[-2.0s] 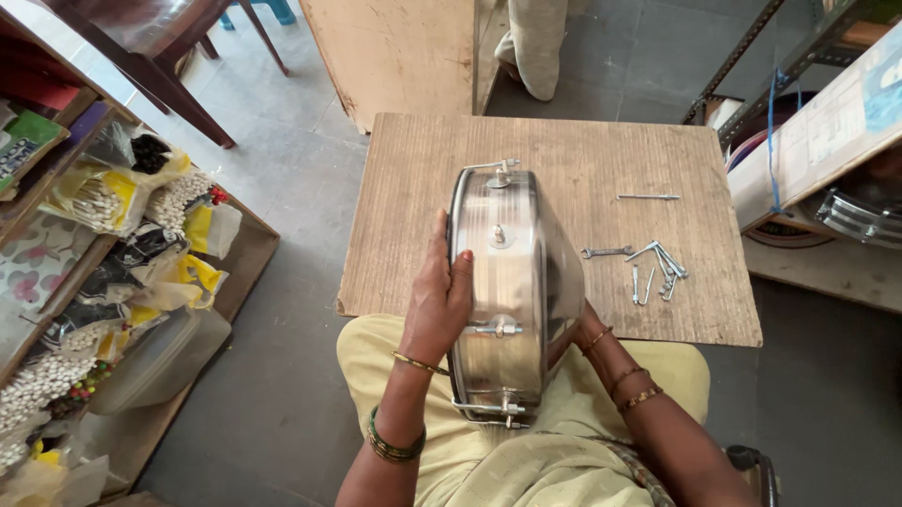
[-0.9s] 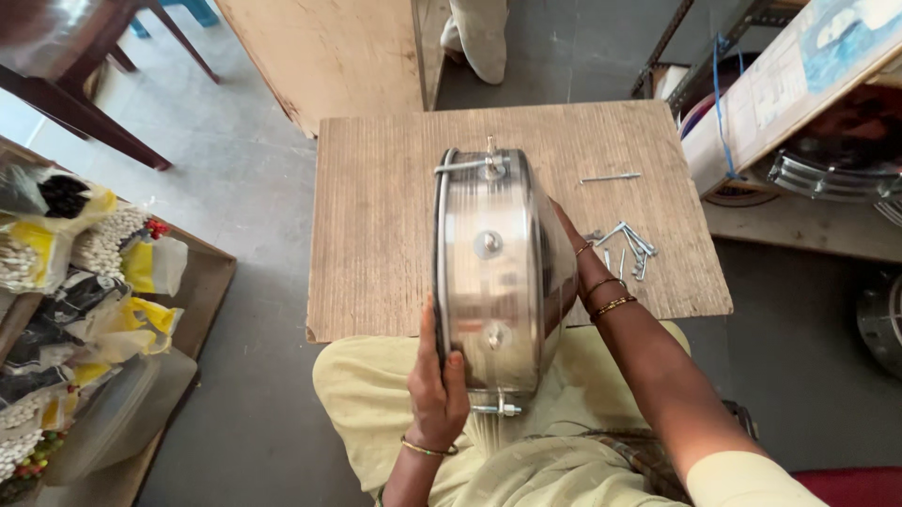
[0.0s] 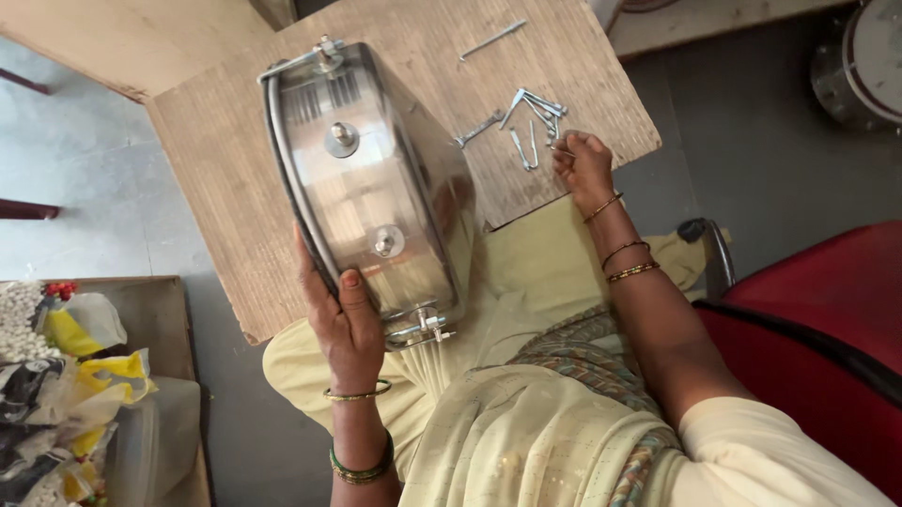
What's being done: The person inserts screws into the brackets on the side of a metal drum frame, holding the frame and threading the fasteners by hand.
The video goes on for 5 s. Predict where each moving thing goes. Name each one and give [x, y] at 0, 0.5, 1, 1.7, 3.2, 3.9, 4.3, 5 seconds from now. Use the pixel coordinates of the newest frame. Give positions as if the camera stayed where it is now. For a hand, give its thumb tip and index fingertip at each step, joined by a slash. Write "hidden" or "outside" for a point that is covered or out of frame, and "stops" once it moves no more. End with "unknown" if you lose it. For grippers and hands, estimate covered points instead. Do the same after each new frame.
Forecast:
shiny metal drum: [369, 194] [375, 188] [369, 185] [386, 185] [344, 217] [344, 217] [348, 219] [353, 226]
silver hook bolt: [520, 149] [520, 149] [520, 149] [520, 168] [364, 236] [395, 197] [377, 219] [359, 235]
left hand: [346, 269]/[297, 229] [347, 267]/[296, 230] [347, 263]/[292, 228] [362, 248]/[315, 204] [352, 249]/[284, 213] [347, 252]/[284, 214] [350, 254]/[281, 219] [348, 261]/[282, 226]
right hand: [571, 134]/[566, 135] [539, 165]/[534, 155] [532, 172]/[535, 165] [534, 167]/[539, 164] [358, 238]/[352, 217] [414, 182]/[415, 161] [406, 213]/[417, 194] [385, 232]/[388, 206]

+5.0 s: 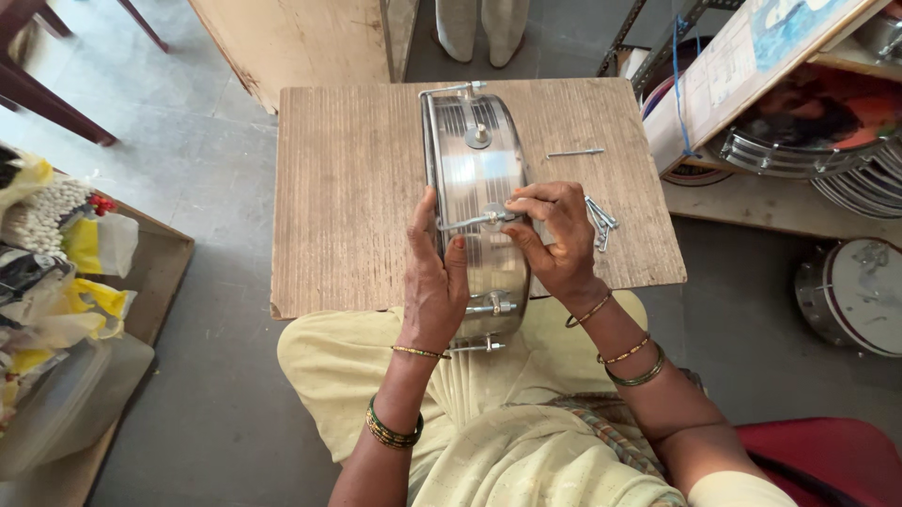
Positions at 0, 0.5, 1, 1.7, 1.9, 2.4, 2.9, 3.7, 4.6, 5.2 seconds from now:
shiny metal drum: [478, 211] [489, 217] [498, 218] [507, 210] [509, 211] [513, 211] [512, 211] [496, 211] stops
silver hook bolt: [476, 221] [484, 224] [494, 228] [500, 222] [502, 222] [503, 218] [502, 218] [488, 209] stops
left hand: [459, 238]/[425, 190] [467, 240]/[440, 195] [470, 241]/[453, 227] [476, 236]/[453, 211] [478, 236]/[455, 214] [477, 235]/[459, 206] [477, 233]/[460, 201] [469, 231]/[448, 196] stops
right hand: [499, 226]/[512, 206] [514, 220]/[519, 210] [532, 221]/[537, 212] [539, 217]/[542, 209] [540, 218]/[541, 212] [544, 223]/[554, 207] [537, 224]/[545, 215] [512, 215]/[523, 205] stops

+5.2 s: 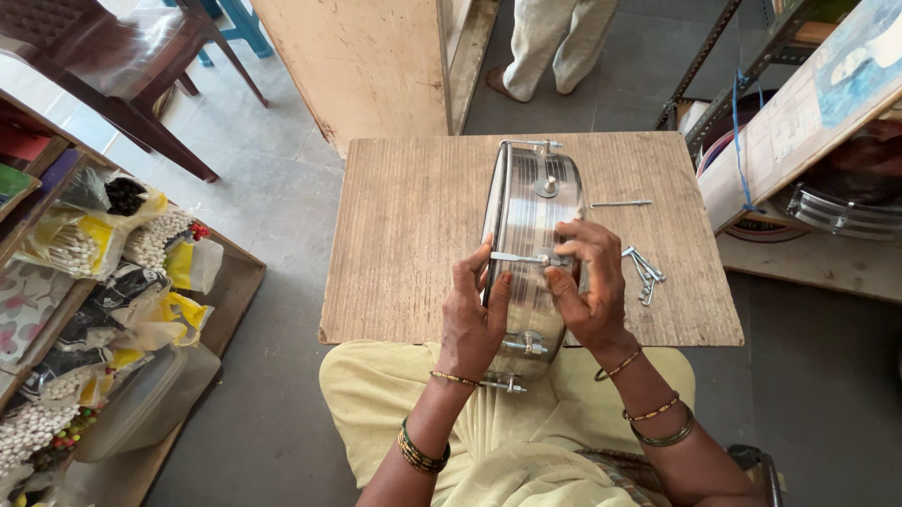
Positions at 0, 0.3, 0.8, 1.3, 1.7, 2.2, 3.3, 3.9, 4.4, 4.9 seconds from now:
shiny metal drum: [533, 259] [535, 259] [534, 260] [534, 262] [531, 254] [533, 249] [532, 260] [531, 265] [530, 264] [513, 262]
silver hook bolt: [527, 258] [529, 257] [529, 260] [528, 262] [523, 259] [522, 258] [540, 269] [535, 275] [533, 274] [518, 284]
left hand: [504, 274]/[489, 247] [506, 276]/[490, 248] [506, 277]/[491, 249] [507, 280]/[490, 253] [503, 279]/[484, 250] [500, 279]/[483, 251] [518, 213]/[485, 173] [509, 226]/[481, 184] [508, 222]/[483, 180] [485, 234]/[466, 186]
right hand: [545, 268]/[558, 252] [551, 269]/[562, 251] [547, 267]/[556, 258] [549, 264]/[557, 257] [548, 257]/[550, 253] [545, 265]/[549, 255] [542, 278]/[550, 262] [545, 279]/[552, 268] [544, 279]/[549, 266] [536, 286]/[538, 274]

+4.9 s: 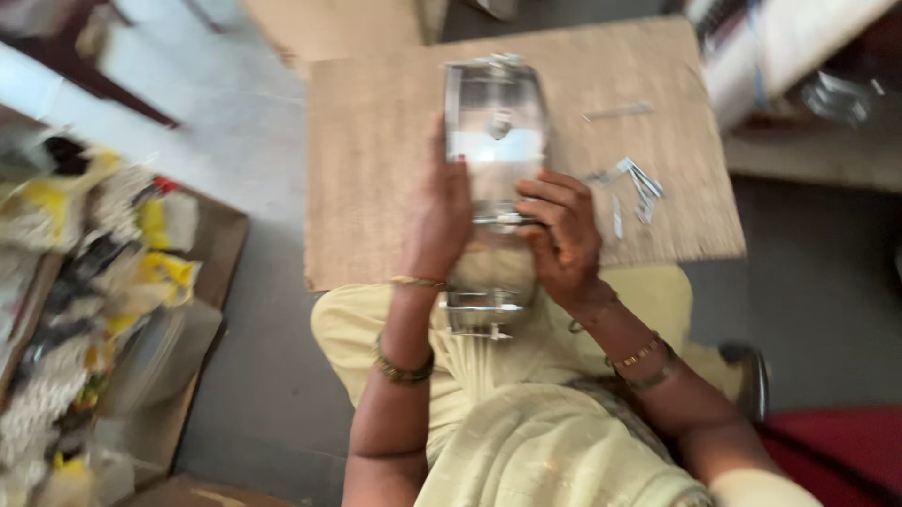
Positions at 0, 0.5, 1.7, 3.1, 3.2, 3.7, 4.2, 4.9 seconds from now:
shiny metal drum: [495, 194] [503, 184] [510, 194] [510, 224] [506, 225] [505, 235] [491, 236] [502, 227]
silver hook bolt: [496, 220] [517, 282] stops
silver hook bolt: [658, 190] [658, 190] hidden [558, 169] [551, 172] [508, 169] [511, 165] [508, 186]
left hand: [462, 165]/[435, 108] [447, 173]/[432, 134] [456, 185]/[442, 148] [469, 219]/[449, 170] [468, 217]/[445, 169] [475, 223]/[448, 176] [461, 217]/[436, 173] [475, 218]/[450, 169]
right hand: [518, 221]/[520, 207] [677, 225]/[680, 216] [642, 204]/[655, 196] [578, 164]/[586, 144] [565, 166]/[576, 144] [516, 163]/[518, 140] [538, 136]/[539, 122] [542, 191]/[561, 176]

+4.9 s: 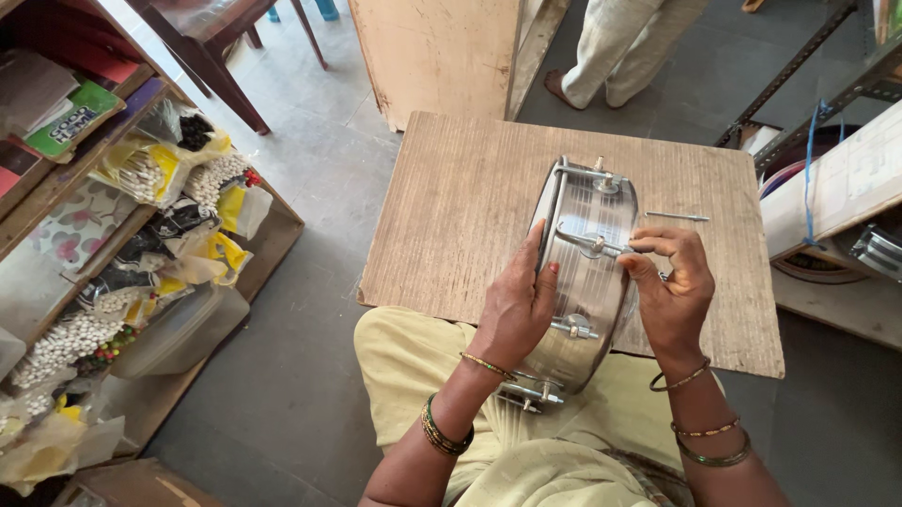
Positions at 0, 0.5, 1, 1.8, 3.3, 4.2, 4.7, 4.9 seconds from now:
shiny metal drum: [575, 279] [589, 284] [593, 283] [594, 284] [592, 283] stops
left hand: [551, 265]/[539, 218] [565, 275]/[546, 223] [565, 269]/[551, 216] [567, 273]/[552, 219] [568, 274]/[552, 217] [564, 270]/[558, 218] stops

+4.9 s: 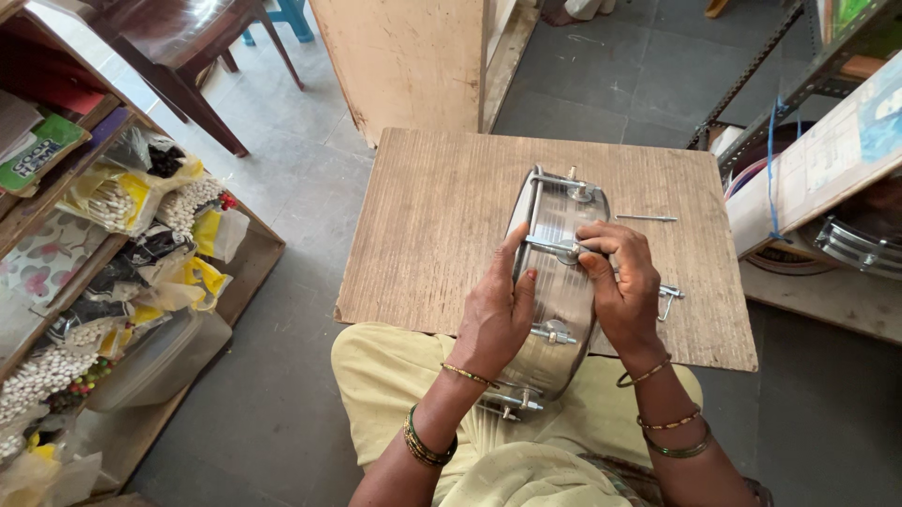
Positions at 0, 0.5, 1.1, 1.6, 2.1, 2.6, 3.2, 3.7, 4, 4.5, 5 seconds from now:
shiny metal drum: [554, 286] [550, 289] [549, 292] [553, 288] [553, 283] [554, 283] [557, 282] [558, 280] [558, 280] [533, 286] [521, 295]
silver hook bolt: [560, 246] [558, 247] [557, 246] [556, 243] [556, 234] [560, 233] [567, 229] [570, 226] [570, 228] [515, 242] [515, 242]
left hand: [529, 272]/[519, 224] [528, 272]/[518, 225] [529, 270]/[519, 222] [529, 267]/[518, 220] [527, 261]/[517, 212] [530, 258]/[519, 211] [534, 253]/[524, 207] [535, 251]/[525, 204] [535, 255]/[524, 208] [497, 260]/[486, 215] [471, 277]/[461, 231]
right hand: [581, 253]/[585, 245] [574, 256]/[582, 243] [576, 254]/[583, 243] [576, 251]/[584, 240] [574, 246]/[581, 234] [578, 244]/[584, 232] [580, 241]/[589, 230] [581, 235]/[590, 228] [580, 239]/[589, 230] [607, 245]/[598, 234] [565, 258]/[550, 248]

